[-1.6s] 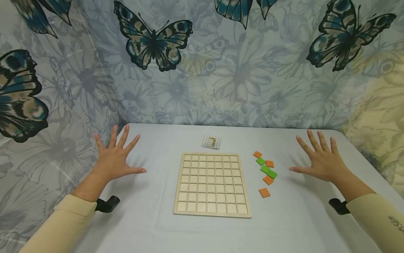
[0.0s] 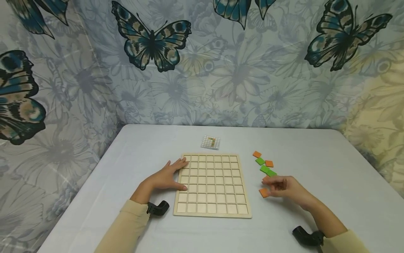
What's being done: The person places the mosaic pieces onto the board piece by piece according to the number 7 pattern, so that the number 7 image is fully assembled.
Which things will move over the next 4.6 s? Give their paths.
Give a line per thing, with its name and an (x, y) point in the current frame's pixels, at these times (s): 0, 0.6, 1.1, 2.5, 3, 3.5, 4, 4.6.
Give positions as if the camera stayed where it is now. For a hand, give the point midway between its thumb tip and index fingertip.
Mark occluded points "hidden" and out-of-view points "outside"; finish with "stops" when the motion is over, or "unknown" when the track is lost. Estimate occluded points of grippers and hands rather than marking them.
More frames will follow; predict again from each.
orange square tile: (264, 193) (265, 193) (265, 193) (247, 174) (232, 167) (216, 161) (204, 158) (202, 161)
right hand: (271, 189) (272, 193) (272, 195) (254, 177) (239, 169) (223, 163) (211, 160) (208, 163)

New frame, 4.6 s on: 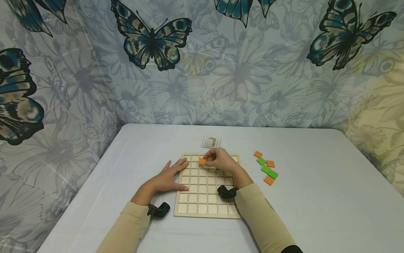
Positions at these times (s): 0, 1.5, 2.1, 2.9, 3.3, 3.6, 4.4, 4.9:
right hand: (209, 163) (209, 165) (215, 161) (231, 160) (245, 164) (255, 166) (274, 169) (278, 170)

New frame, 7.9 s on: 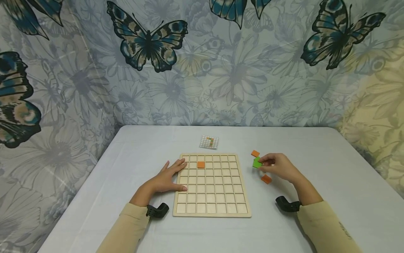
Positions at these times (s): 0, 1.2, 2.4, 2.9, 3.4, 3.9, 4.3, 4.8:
green square tile: (257, 164) (226, 158) (207, 158) (208, 162) stops
right hand: (265, 167) (234, 160) (214, 161) (215, 164) stops

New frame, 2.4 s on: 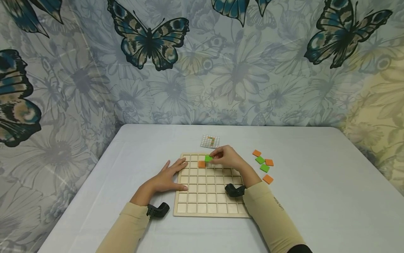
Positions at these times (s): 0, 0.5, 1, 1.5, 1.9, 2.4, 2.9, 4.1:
right hand: (215, 161) (216, 164) (216, 164) (216, 165) (216, 165) (216, 165) (221, 160) (254, 166)

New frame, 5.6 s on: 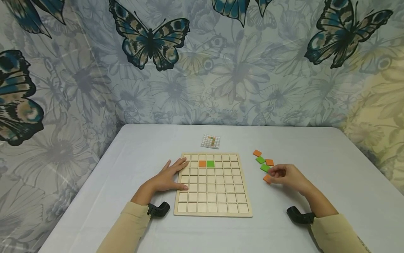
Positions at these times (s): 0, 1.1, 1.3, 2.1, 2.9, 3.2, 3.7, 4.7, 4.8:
orange square tile: (268, 179) (267, 178) (267, 179) (263, 174) (247, 166) (241, 165) (233, 163) (217, 159) (217, 160)
right hand: (274, 177) (276, 182) (276, 181) (272, 176) (255, 168) (249, 167) (239, 164) (224, 161) (224, 161)

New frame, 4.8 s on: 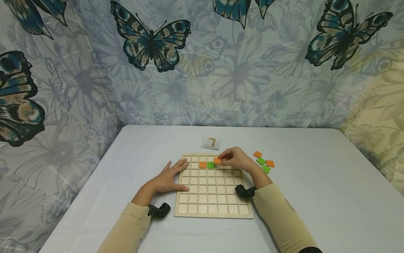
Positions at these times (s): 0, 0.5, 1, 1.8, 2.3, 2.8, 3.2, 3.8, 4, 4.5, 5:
right hand: (224, 162) (225, 165) (225, 166) (225, 165) (227, 162) (237, 158) (249, 157) (263, 156) (267, 156) (271, 157) (274, 162)

